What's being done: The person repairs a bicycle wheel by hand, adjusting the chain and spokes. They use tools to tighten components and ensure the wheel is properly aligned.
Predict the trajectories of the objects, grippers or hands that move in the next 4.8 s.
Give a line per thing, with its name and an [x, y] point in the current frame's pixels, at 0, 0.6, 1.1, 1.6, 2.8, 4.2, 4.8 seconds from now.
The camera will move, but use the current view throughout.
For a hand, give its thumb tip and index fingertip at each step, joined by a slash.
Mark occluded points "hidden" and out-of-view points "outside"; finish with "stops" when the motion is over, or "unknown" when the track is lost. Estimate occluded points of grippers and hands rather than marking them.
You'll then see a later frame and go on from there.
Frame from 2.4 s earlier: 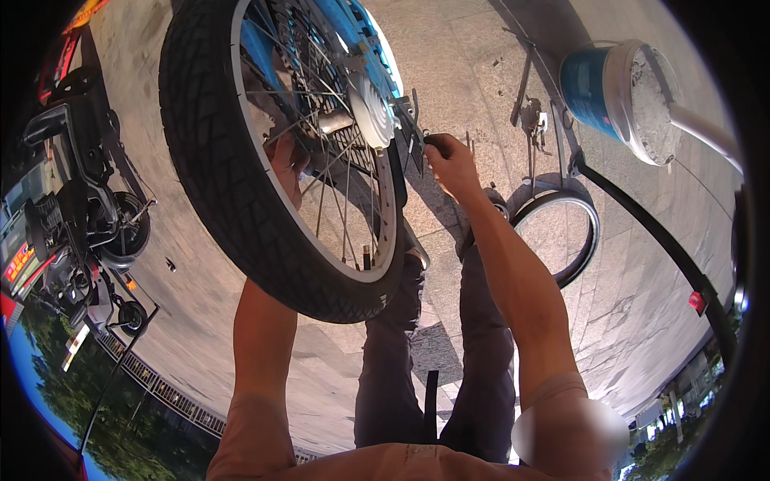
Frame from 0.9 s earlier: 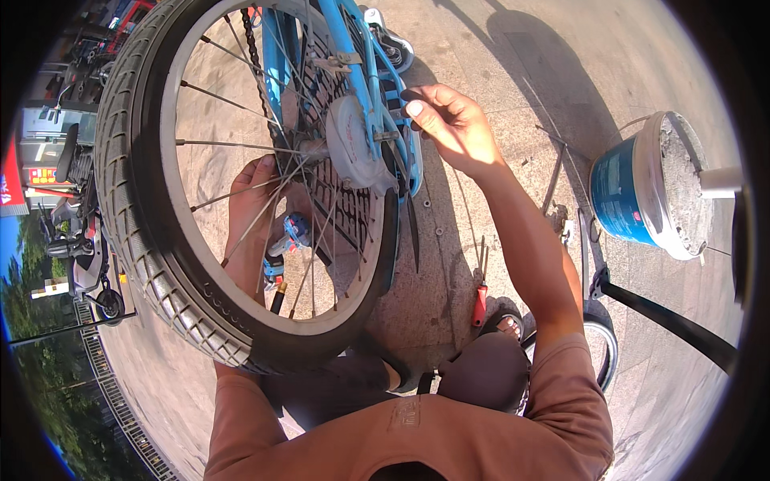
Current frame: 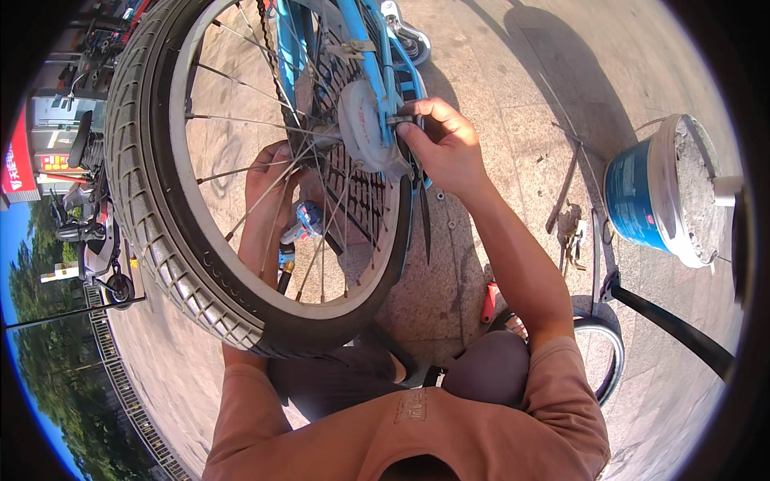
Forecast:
bicycle rear wheel with black tire: [265, 147] [268, 142] [267, 146] [266, 145] [266, 166] [300, 165] [461, 106]
small metal axle nut: [452, 225] [452, 225] [452, 225] [452, 225] [452, 225] [405, 122] hidden
left hand: [282, 147]/[291, 144] [284, 145]/[290, 144] [277, 147]/[281, 137] [275, 145]/[281, 140] [256, 152]/[270, 142] [290, 143]/[297, 140] [326, 142]/[324, 117]
right hand: [402, 131]/[402, 113] [413, 139]/[416, 115] [401, 129]/[401, 113] [392, 123]/[394, 114] [534, 206]/[537, 199] [427, 123]/[424, 108] [471, 111]/[471, 99]

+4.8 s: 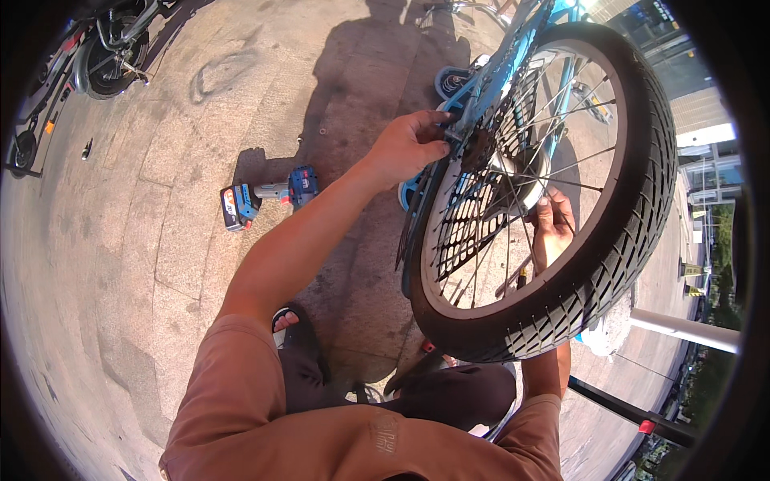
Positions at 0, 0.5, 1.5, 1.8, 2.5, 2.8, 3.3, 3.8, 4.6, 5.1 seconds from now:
bicycle rear wheel with black tire: [535, 192] [544, 196] [542, 195] [544, 208] [561, 217] [557, 212] [552, 205] [554, 210] [550, 213] [555, 220]
flat metal washer: [322, 131] [322, 131] [322, 131] [322, 131] [396, 133] [449, 138] [458, 144] [454, 143] [465, 160] [465, 160]
left hand: [445, 145]/[451, 122] [445, 139]/[450, 123] [459, 146]/[462, 139] [381, 128]/[387, 125] [377, 120]/[373, 117] [442, 144]/[449, 135] [449, 151]/[455, 137] [446, 143]/[452, 130] [309, 137]/[306, 131] [298, 140]/[297, 139]
right hand: [542, 201]/[543, 192] [543, 206]/[541, 200] [543, 203]/[544, 194] [551, 211]/[552, 201] [553, 227]/[554, 215] [547, 219]/[548, 208] [542, 209]/[543, 201] [546, 212]/[546, 208] [551, 224]/[556, 205] [549, 221]/[552, 207]

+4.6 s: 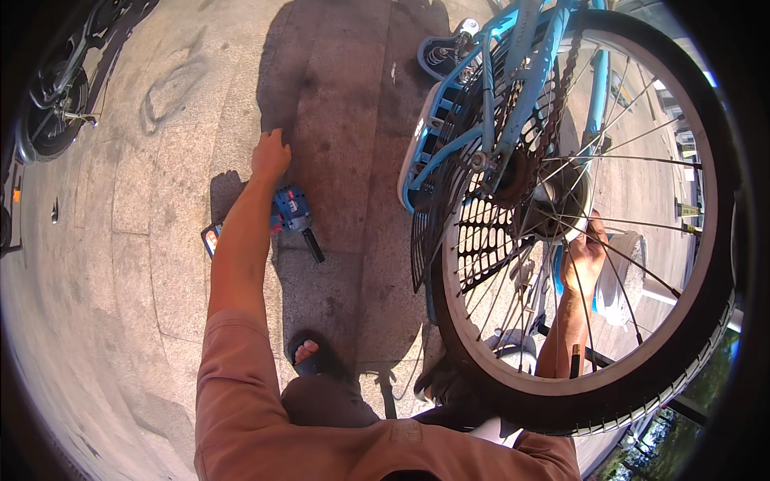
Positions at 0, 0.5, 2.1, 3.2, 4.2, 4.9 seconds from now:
bicycle rear wheel with black tire: [575, 216] [580, 224] [559, 206] [559, 195] [530, 199] [561, 192]
small metal axle nut: hidden hidden [450, 144] [454, 141] [432, 141] [454, 144]
left hand: [284, 142]/[279, 136] [272, 148]/[270, 146] [446, 144]/[445, 135] [456, 144]/[446, 144] [439, 136]/[432, 139] [451, 144]/[449, 140]
right hand: [577, 231]/[580, 205] [575, 226]/[576, 207] [553, 204]/[554, 189] [558, 209]/[557, 196] [550, 192]/[541, 186] [557, 189]/[549, 194]

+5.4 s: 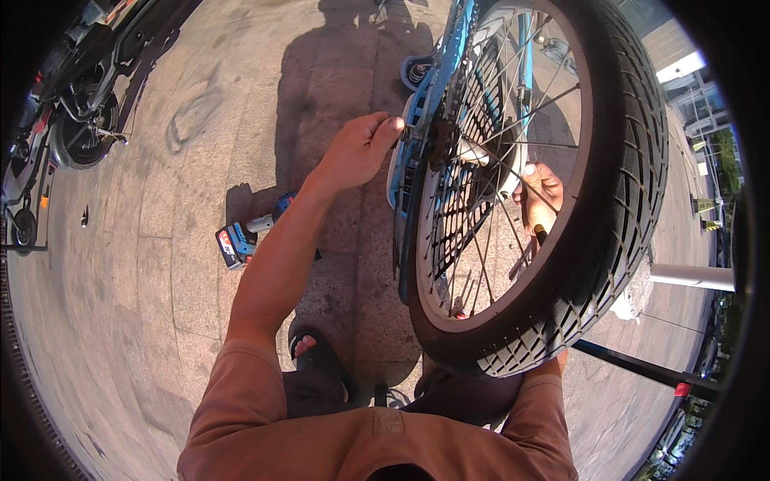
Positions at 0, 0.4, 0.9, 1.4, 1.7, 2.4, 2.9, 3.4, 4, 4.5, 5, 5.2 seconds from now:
left hand: [400, 121]/[393, 138] [402, 119]/[398, 141] [401, 118]/[394, 141] [404, 119]/[402, 136] [409, 119]/[401, 136] [407, 122]/[403, 134] [400, 137]/[404, 120] [389, 121]/[392, 132] [402, 124]/[400, 127] [399, 130]/[403, 121] stops

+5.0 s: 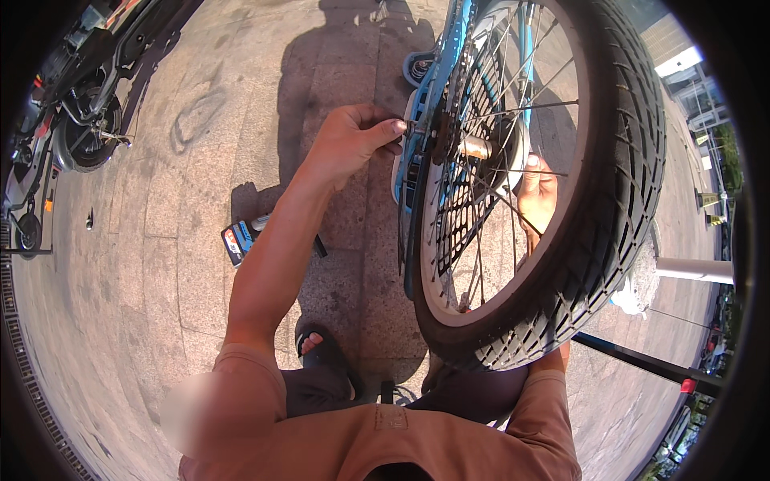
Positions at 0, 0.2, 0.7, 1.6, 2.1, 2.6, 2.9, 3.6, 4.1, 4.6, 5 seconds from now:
small metal axle nut: [405, 126] [405, 125] [405, 126] [403, 123] [384, 140] [412, 129] [417, 132] [419, 129] [435, 127] stops
left hand: [402, 126]/[401, 123] [402, 124]/[402, 119] [402, 130]/[405, 116] [399, 124]/[403, 112] [384, 123]/[391, 123] [411, 130]/[409, 131] [416, 131]/[414, 135] [417, 127]/[417, 131] [434, 130]/[434, 129] [445, 129]/[443, 131] [444, 129]/[444, 130]
right hand: [527, 165]/[520, 175] [528, 166]/[521, 174] [529, 165]/[521, 173] [530, 166]/[521, 173] [530, 167]/[521, 174] [530, 166]/[521, 172] [532, 166]/[522, 171] [580, 189]/[571, 192] [459, 82]/[430, 82] [447, 112]/[441, 98] [449, 111]/[459, 92]

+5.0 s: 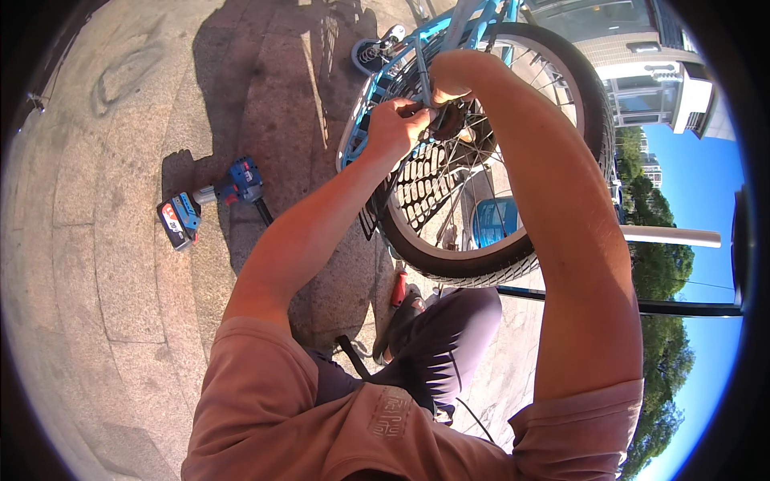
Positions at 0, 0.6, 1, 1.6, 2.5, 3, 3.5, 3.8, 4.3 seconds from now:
small metal axle nut: [423, 111] [396, 110] [407, 108] [419, 102] [412, 106] stops
left hand: [432, 114]/[427, 114] [395, 104]/[397, 106] [403, 97]/[400, 98] [419, 105]/[420, 99] [414, 107]/[410, 94] [411, 107]/[408, 98] [412, 108]/[409, 95] stops
right hand: [436, 100]/[442, 87] [440, 101]/[438, 90] [441, 102]/[440, 90] [445, 101]/[437, 89] [432, 98]/[433, 85] [431, 99]/[433, 84] [432, 97]/[426, 84] [432, 97]/[428, 84] [432, 99]/[433, 85]

